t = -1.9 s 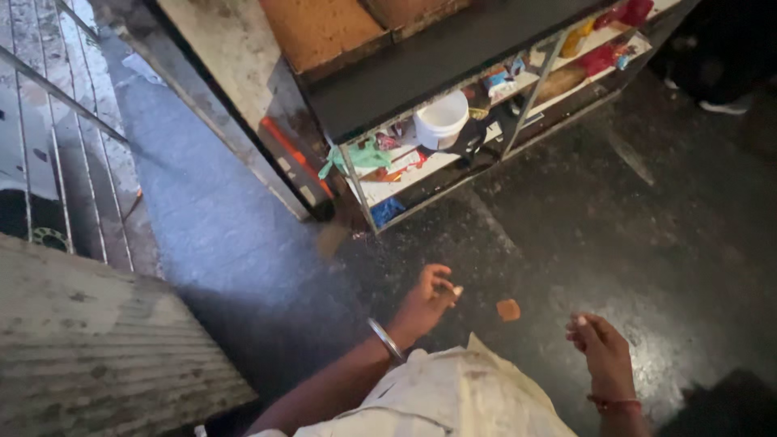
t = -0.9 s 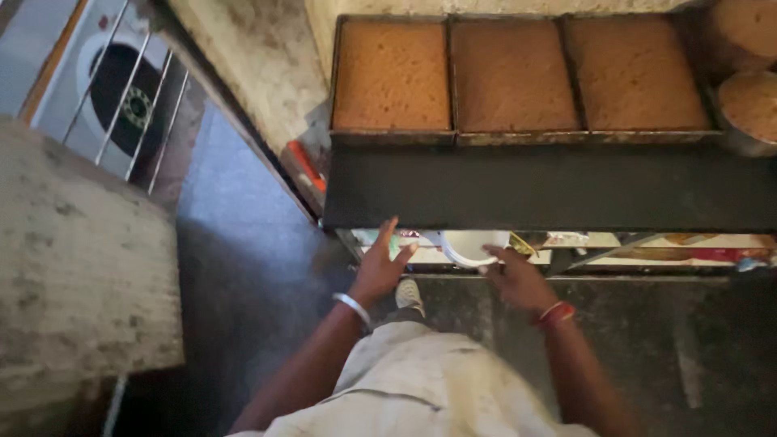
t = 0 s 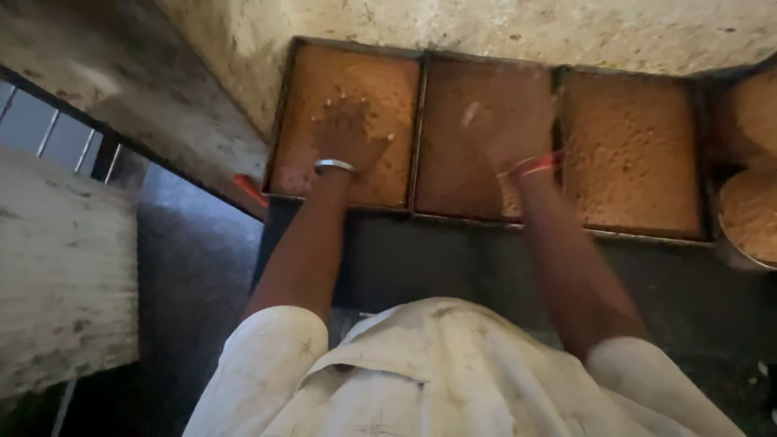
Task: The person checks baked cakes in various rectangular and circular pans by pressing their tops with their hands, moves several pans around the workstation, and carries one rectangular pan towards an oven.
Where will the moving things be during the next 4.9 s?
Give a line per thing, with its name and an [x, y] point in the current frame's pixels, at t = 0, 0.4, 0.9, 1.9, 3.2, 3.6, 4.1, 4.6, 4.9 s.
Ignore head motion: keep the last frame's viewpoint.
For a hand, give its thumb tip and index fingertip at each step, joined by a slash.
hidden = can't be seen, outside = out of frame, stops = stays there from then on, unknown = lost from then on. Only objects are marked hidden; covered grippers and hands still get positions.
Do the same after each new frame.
left hand: [391, 138]/[362, 96] [390, 138]/[361, 96] [390, 138]/[361, 95] [389, 139]/[361, 99] [383, 139]/[375, 115] [383, 135]/[343, 100] [377, 123]/[336, 89] [374, 120]/[336, 84] [370, 128]/[335, 98]
right hand: [480, 108]/[514, 70] [459, 146]/[478, 112] [460, 145]/[482, 109] [461, 144]/[478, 114] [468, 146]/[500, 114] [468, 143]/[502, 112] [468, 148]/[502, 117] [471, 147]/[506, 118] [482, 168]/[507, 137]

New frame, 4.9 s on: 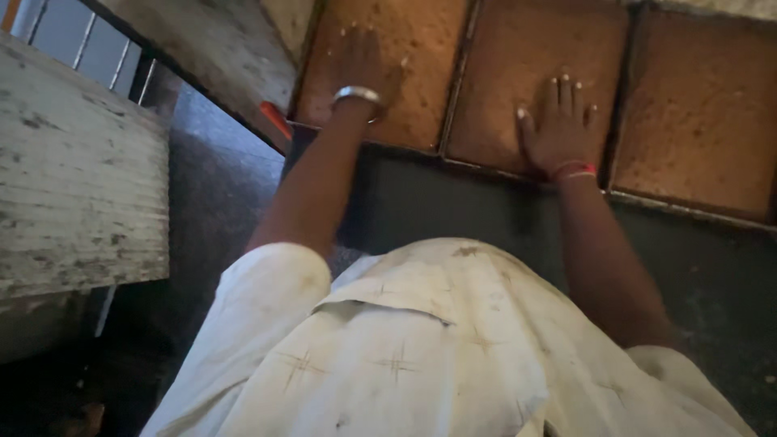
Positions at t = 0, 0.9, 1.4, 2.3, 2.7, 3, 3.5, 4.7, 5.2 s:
left hand: [405, 58]/[370, 22] [402, 139]/[359, 96] [399, 137]/[360, 96] [395, 144]/[367, 107] [394, 177]/[385, 134] [396, 182]/[391, 135] [395, 184]/[387, 135] [400, 179]/[386, 134] [397, 172]/[387, 131]
right hand: [522, 112]/[556, 78] [477, 121]/[509, 81] [494, 179]/[527, 139] [520, 198]/[556, 165] [503, 209]/[523, 168] [465, 199]/[479, 157] [452, 202]/[474, 151] [446, 128]/[463, 90] [486, 53]/[508, 13]

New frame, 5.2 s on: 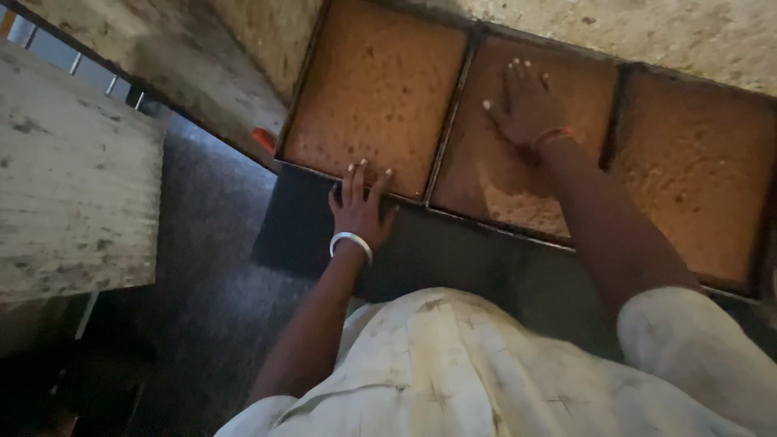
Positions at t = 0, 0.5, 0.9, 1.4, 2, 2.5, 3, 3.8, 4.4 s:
left hand: [393, 210]/[386, 170] [394, 209]/[386, 172] [393, 212]/[386, 172] [398, 206]/[389, 169] [394, 207]/[383, 168] [397, 205]/[388, 166] [393, 207]/[381, 165] [389, 203]/[373, 161] [531, 218]/[524, 160]
right hand: [486, 100]/[509, 62] [485, 106]/[501, 68] [469, 145]/[479, 108] [539, 82]/[573, 48] [508, 155]/[534, 118] [524, 154]/[554, 125] [664, 167]/[717, 153] [601, 221]/[640, 197] [633, 189]/[659, 175]

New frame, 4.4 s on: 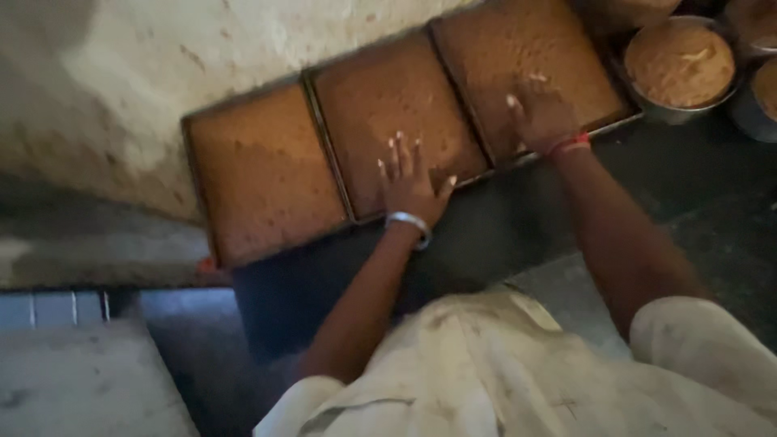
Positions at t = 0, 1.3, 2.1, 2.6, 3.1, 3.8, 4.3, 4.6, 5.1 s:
small round tin with golden cake: [761, 97] [761, 97] outside outside outside stops
left hand: [451, 177]/[414, 138] [457, 132]/[430, 97] [463, 135]/[435, 104] [610, 97]/[576, 66] [774, 82]/[760, 39] [771, 93]/[760, 48] [769, 90]/[765, 45] [769, 90]/[765, 44] outside
right hand: [513, 104]/[526, 81] [759, 32]/[690, 24] outside outside outside outside outside outside outside

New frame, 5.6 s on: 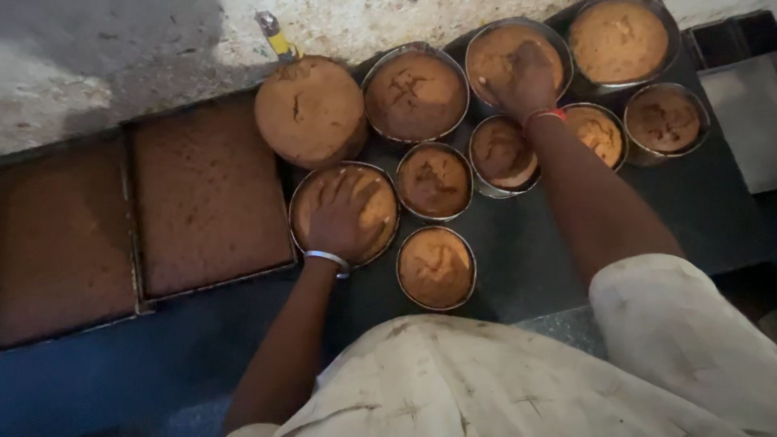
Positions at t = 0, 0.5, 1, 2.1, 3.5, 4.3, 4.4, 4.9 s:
small round tin with golden cake: [435, 268] [435, 268] [435, 268] [434, 264] [470, 296] [456, 280] [457, 279] [457, 250]
left hand: [383, 224]/[377, 183] [386, 221]/[378, 182] [383, 222]/[376, 183] [384, 215]/[372, 177] [377, 247]/[377, 203] [379, 238]/[375, 197] stops
right hand: [481, 80]/[509, 56] [501, 88]/[518, 69] [496, 85]/[515, 73] [440, 315]/[459, 254] [437, 308]/[461, 279] [436, 250]/[452, 202] [430, 252]/[445, 227] [431, 227]/[442, 212]

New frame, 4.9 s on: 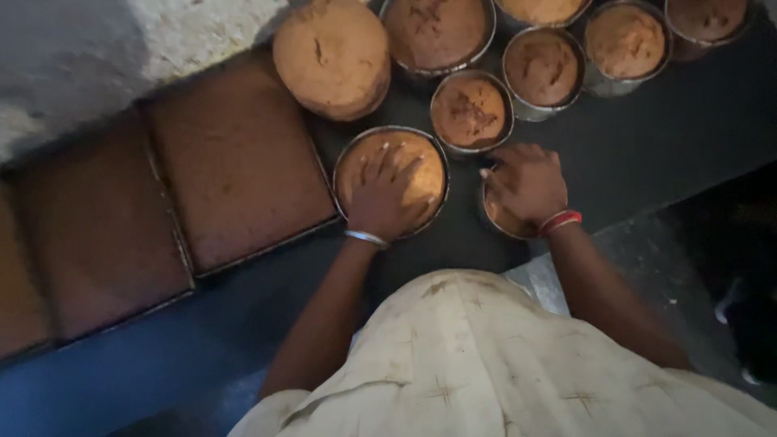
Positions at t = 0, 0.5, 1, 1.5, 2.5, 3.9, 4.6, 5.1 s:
right hand: [485, 179]/[492, 161] [732, 256]/[671, 264] [703, 135]/[662, 192] [609, 141]/[597, 183] [518, 157]/[522, 181] [633, 136]/[595, 185] [489, 176]/[493, 199] [481, 177]/[495, 192]

